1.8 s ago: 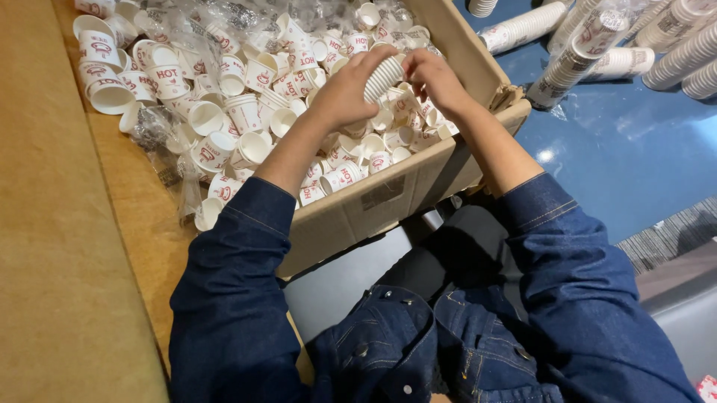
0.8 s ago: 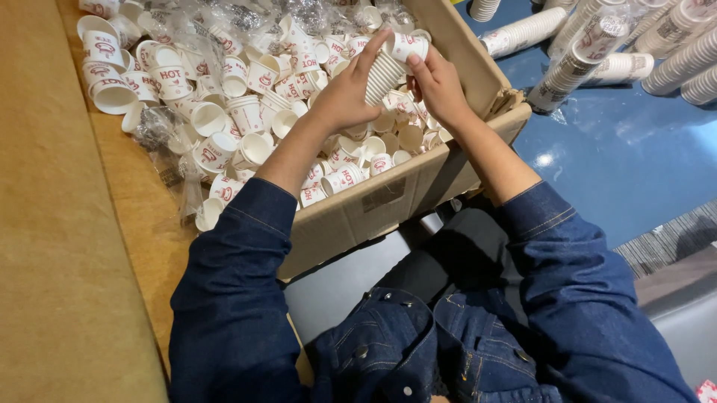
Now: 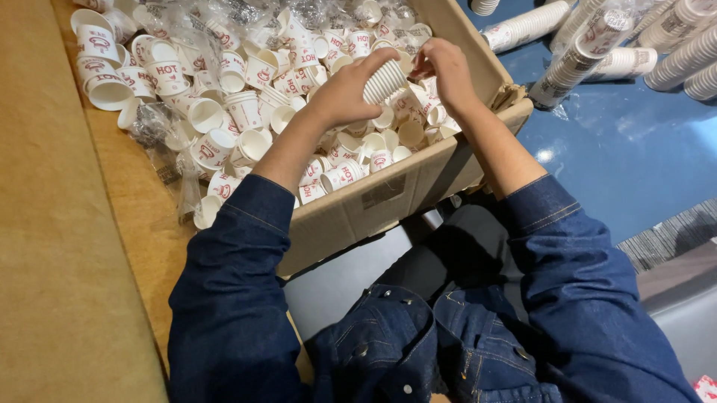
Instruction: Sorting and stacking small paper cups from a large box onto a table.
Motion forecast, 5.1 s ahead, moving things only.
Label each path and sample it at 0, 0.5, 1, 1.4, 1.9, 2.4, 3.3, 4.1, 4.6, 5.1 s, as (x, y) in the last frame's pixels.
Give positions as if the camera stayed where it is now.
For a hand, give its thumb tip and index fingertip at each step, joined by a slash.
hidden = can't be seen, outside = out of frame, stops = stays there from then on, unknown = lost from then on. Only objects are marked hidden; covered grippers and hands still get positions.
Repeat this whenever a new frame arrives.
tall stack of paper cups: (383, 82) (383, 79) (379, 79) (378, 81) (380, 81) (375, 80) (377, 84) (403, 55) (489, 67) (460, 65)
clear plastic sleeve: hidden hidden hidden hidden hidden hidden hidden (280, 56) (393, 80) (400, 114)
left hand: (374, 111)/(397, 54) (371, 113)/(386, 42) (371, 111)/(389, 48) (370, 113)/(388, 44) (369, 116)/(394, 48) (363, 113)/(382, 46) (369, 54)/(370, 39) (274, 49)/outside (396, 87)/(377, 43) (401, 79)/(408, 77)
right hand: (430, 48)/(411, 69) (414, 62)/(421, 40) (405, 129)/(400, 129) (425, 49)/(423, 43) (405, 63)/(405, 75) (405, 124)/(406, 116) (362, 125)/(393, 37) (369, 88)/(440, 27) (455, 88)/(564, 54) (443, 83)/(519, 40)

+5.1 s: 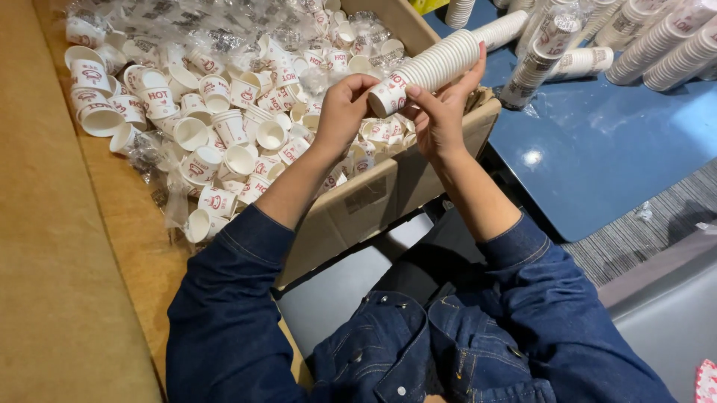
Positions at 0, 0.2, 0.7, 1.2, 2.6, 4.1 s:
tall stack of paper cups: (428, 71) (429, 68) (458, 61) (455, 68) (417, 78) (413, 65)
clear plastic sleeve: (378, 121) (378, 121) (383, 105) (383, 107) (368, 139) (367, 152)
left hand: (375, 88)/(383, 86) (374, 85)/(383, 92) (374, 84)/(372, 102) (370, 91)/(361, 102) (379, 90)/(379, 81) (399, 134)/(399, 96)
right hand: (413, 89)/(481, 44) (416, 86)/(484, 40) (427, 83)/(520, 35) (413, 105)/(518, 61) (404, 105)/(474, 37) (390, 110)/(446, 28)

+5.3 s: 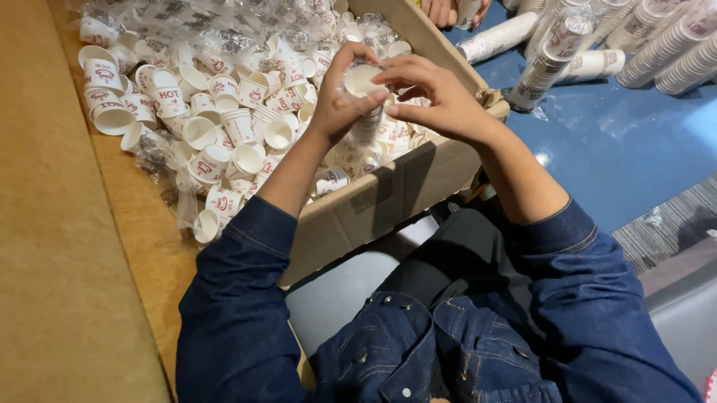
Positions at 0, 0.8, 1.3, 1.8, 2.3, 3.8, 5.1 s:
tall stack of paper cups: (364, 101) (403, 108) (389, 120) (384, 101) (389, 98) (388, 107) (654, 78)
clear plastic sleeve: (363, 121) (394, 88) (389, 99) (384, 80) (404, 57) (391, 103) (654, 78)
left hand: (386, 98)/(376, 66) (358, 60)/(358, 46) (375, 78)/(371, 81) (363, 64)/(366, 60) (395, 116)/(382, 57) (397, 104)/(387, 88) (602, 127)/(631, 97)
right hand: (388, 111)/(378, 85) (421, 80)/(413, 65) (391, 103)/(393, 88) (380, 119)/(388, 108) (459, 40)/(475, 27) (415, 103)/(421, 65) (652, 84)/(711, 75)

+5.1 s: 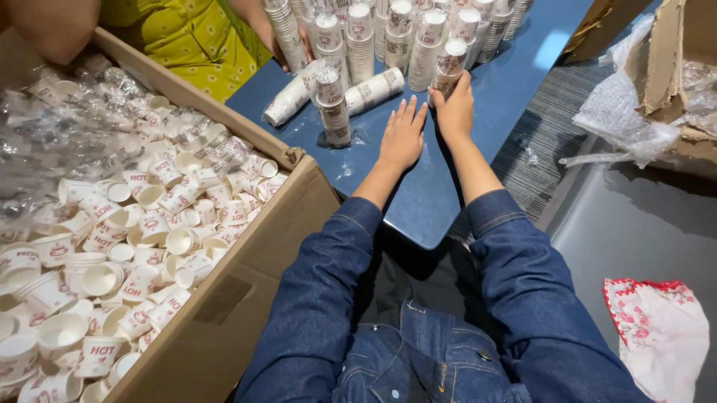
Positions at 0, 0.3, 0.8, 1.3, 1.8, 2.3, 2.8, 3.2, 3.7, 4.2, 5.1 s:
wrapped stack of paper cups: (373, 91) (373, 91) (373, 91) (397, 61) (394, 67) (390, 72) stops
short stack of paper cups: hidden hidden hidden hidden hidden hidden hidden hidden (172, 216) (176, 214) (223, 246)
left hand: (418, 131)/(423, 102) (418, 129)/(417, 103) (394, 135)/(397, 122) (391, 130)/(389, 96) (334, 102)/(333, 84) (188, 252)/(187, 244) (190, 251)/(195, 249) (192, 248)/(194, 242) (190, 216)/(148, 208) (198, 222)/(168, 198) (233, 264)/(229, 243)
right hand: (430, 88)/(462, 69) (440, 82)/(479, 66) (398, 90)/(383, 65) (388, 89)/(406, 75) (329, 73)/(334, 73) (221, 231)/(219, 224) (209, 210)/(208, 196) (233, 214)/(211, 196) (164, 185)/(168, 181) (169, 211)/(186, 226) (259, 237)/(254, 225)

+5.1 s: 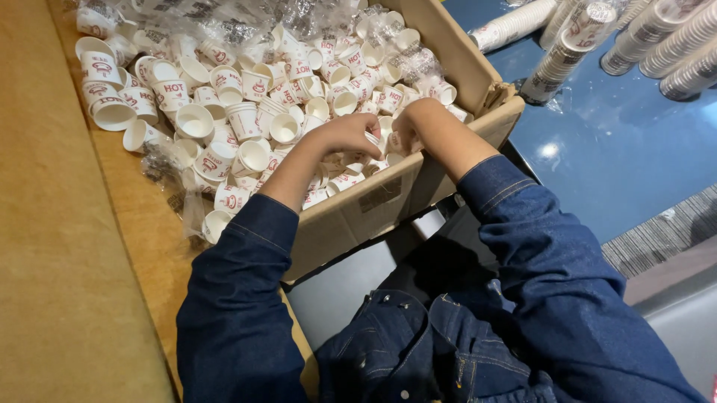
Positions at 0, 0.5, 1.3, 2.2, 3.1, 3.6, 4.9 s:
short stack of paper cups: (373, 139) (353, 94) (341, 95) (332, 92) (340, 103) (342, 84) (346, 102)
left hand: (378, 159)/(376, 139) (368, 110)/(349, 63) (341, 119)/(332, 78) (323, 110)/(329, 71) (330, 126)/(336, 92) (342, 113)/(347, 41) (341, 127)/(339, 84)
right hand: (393, 148)/(389, 135) (374, 43)/(378, 51) (375, 95)/(365, 98) (369, 75)/(365, 72) (372, 174)/(360, 165) (369, 85)/(355, 80) (376, 155)/(370, 146)

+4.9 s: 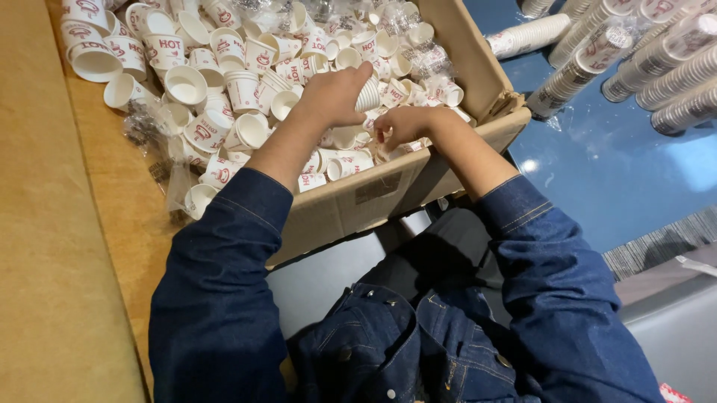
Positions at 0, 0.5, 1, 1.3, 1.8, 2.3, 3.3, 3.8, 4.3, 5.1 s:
short stack of paper cups: (367, 93) (367, 91) (374, 76) (367, 74) (358, 78) (366, 72) (372, 66) (379, 81) (375, 75) (366, 76)
left hand: (359, 117)/(364, 73) (353, 115)/(362, 75) (366, 102)/(387, 31) (361, 93)/(365, 53) (345, 101)/(353, 69) (366, 99)/(370, 41) (366, 92)/(374, 23) (363, 102)/(397, 37) (357, 95)/(377, 56) (349, 98)/(365, 50)
right hand: (387, 151)/(381, 141) (398, 153)/(387, 146) (380, 73)/(377, 54) (405, 38)/(404, 34) (374, 84)/(369, 77) (379, 53)/(375, 56) (410, 35)/(398, 47) (392, 59)/(382, 84) (392, 135)/(390, 135) (384, 102)/(375, 97)

